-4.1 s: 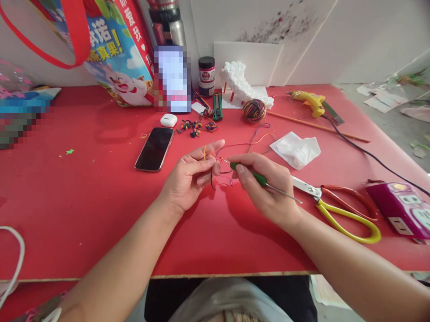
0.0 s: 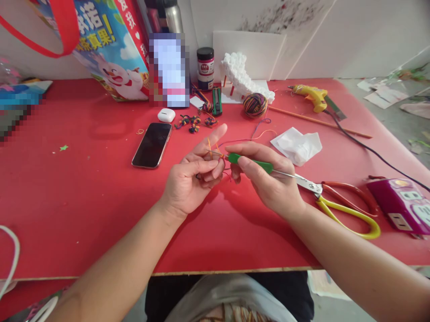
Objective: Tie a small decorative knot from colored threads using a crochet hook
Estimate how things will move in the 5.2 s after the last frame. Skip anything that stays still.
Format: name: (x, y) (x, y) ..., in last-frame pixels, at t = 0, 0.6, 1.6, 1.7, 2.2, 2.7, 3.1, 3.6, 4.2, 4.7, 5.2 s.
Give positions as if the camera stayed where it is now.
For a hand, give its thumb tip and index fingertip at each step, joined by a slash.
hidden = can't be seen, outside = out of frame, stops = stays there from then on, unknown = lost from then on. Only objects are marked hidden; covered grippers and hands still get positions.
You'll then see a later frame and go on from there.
left hand: (222, 162)/(231, 125) (215, 160)/(225, 141) (216, 153)/(227, 137) (220, 152)/(227, 135) (212, 157)/(225, 138) (219, 160)/(227, 128) (217, 159)/(220, 118) (217, 161)/(232, 131) (222, 157)/(231, 139) (221, 154)/(228, 142) (230, 150)/(228, 141)
right hand: (237, 160)/(228, 151) (236, 159)/(228, 153) (236, 161)/(225, 156) (237, 159)/(227, 154) (235, 163)/(227, 158) (243, 162)/(232, 160) (243, 158)/(232, 155) (232, 168)/(227, 160) (238, 165)/(227, 160) (238, 155)/(230, 156) (240, 154)/(232, 156)

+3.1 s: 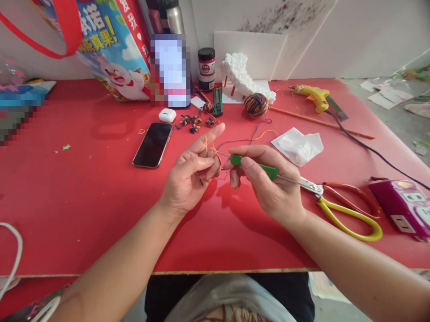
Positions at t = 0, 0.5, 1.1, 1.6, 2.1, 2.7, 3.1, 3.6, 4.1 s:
left hand: (216, 159)/(220, 118) (217, 161)/(232, 131) (222, 157)/(231, 139) (221, 154)/(228, 142) (230, 150)/(228, 141) (223, 152)/(226, 143) (222, 154)/(225, 131) (221, 157)/(228, 130) (221, 157)/(224, 126)
right hand: (242, 158)/(232, 155) (232, 168)/(227, 160) (238, 165)/(227, 160) (238, 155)/(230, 156) (239, 154)/(231, 156) (238, 155)/(231, 157) (237, 157)/(230, 156) (236, 162)/(227, 159) (232, 165)/(228, 162)

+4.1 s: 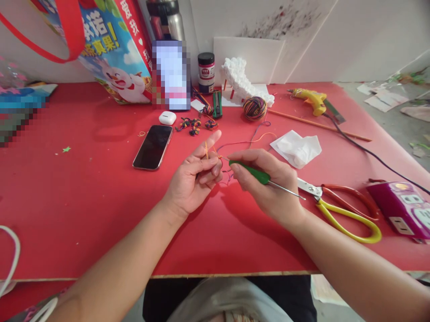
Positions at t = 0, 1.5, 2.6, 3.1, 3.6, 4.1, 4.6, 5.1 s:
green-handled crochet hook: (251, 172) (242, 179) (254, 165) (259, 166) (263, 167) stops
multicolored thread: (218, 160) (221, 158) (213, 154) (211, 155) (210, 160) (209, 164) (211, 162) (211, 166)
left hand: (221, 160)/(224, 128) (223, 161)/(219, 124) (213, 157)/(208, 120) (208, 157)/(210, 121) (205, 162)/(225, 135) (203, 165)/(230, 139) (202, 167)/(230, 144) (200, 170)/(234, 143)
right hand: (232, 167)/(228, 164) (229, 174)/(220, 159) (241, 163)/(234, 156) (245, 163)/(238, 157) (250, 164)/(240, 159) (253, 163)/(244, 161) (251, 162)/(244, 158) (253, 162)/(249, 160)

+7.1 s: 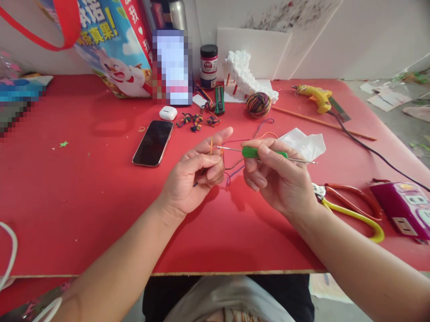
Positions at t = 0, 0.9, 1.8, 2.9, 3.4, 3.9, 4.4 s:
green-handled crochet hook: (265, 155) (273, 173) (280, 161) (286, 152) (284, 161) (276, 166) (300, 151)
multicolored thread: (221, 156) (233, 165) (234, 157) (236, 166) (237, 175) (230, 175) (256, 166)
left hand: (222, 158)/(237, 130) (236, 166)/(248, 137) (231, 158)/(234, 148) unknown
right hand: (257, 146)/(249, 149) (239, 164)/(245, 165) (247, 154)/(246, 166) (250, 158)/(247, 162) (253, 173)/(248, 178) (245, 180)/(241, 186) (275, 159)/(272, 167)

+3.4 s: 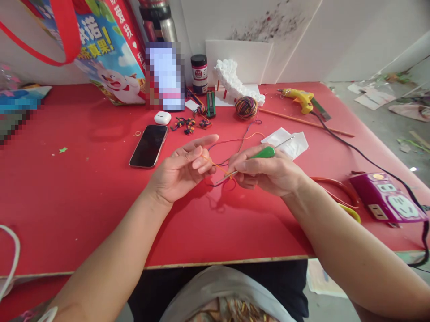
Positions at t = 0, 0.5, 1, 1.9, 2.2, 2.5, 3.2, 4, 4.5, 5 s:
green-handled crochet hook: (260, 157) (255, 162) (270, 147) (263, 151) (260, 149) (256, 151) (256, 155) (249, 169) (245, 164) (249, 162)
multicolored thread: (222, 171) (217, 171) (238, 162) (225, 160) (225, 156) (222, 156) (220, 156) stops
left hand: (209, 147)/(215, 139) (197, 142)/(196, 120) (214, 164)/(218, 162) (212, 140)/(228, 149) (226, 156)/(224, 138) (226, 165)/(225, 143) (223, 155)/(226, 140) (220, 156)/(219, 126) (220, 154)/(221, 130) (221, 158)/(222, 130)
right hand: (235, 168)/(231, 173) (229, 175)/(226, 181) (250, 155)/(250, 162) (235, 157)/(233, 162) (233, 149)/(235, 158) (230, 149)/(233, 161) (228, 151)/(224, 155) (228, 161)/(217, 160) (228, 157)/(223, 147) (229, 152)/(223, 152)

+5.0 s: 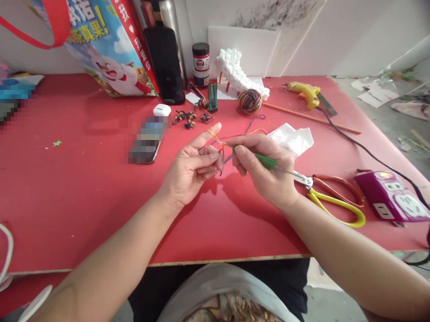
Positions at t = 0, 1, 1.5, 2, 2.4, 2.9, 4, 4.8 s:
green-handled crochet hook: (255, 157) (273, 162) (268, 164) (247, 173) (242, 175) (242, 176) (267, 164) (258, 153)
multicolored thread: (222, 149) (223, 158) (221, 153) (220, 152) (219, 152) (220, 151) (218, 157) (220, 153)
left hand: (225, 153)/(225, 124) (231, 158)/(227, 138) (221, 155)/(220, 129) (223, 151)/(224, 133) (224, 150)/(221, 125) (223, 153)/(222, 126) (214, 159)/(224, 136) (218, 157)/(228, 130)
right hand: (235, 147)/(227, 147) (242, 154)/(241, 167) (242, 154)/(236, 166) (227, 166)/(218, 158) (226, 163)/(219, 156) (226, 164)/(217, 156) (239, 156)/(238, 166) (241, 142)/(235, 150)

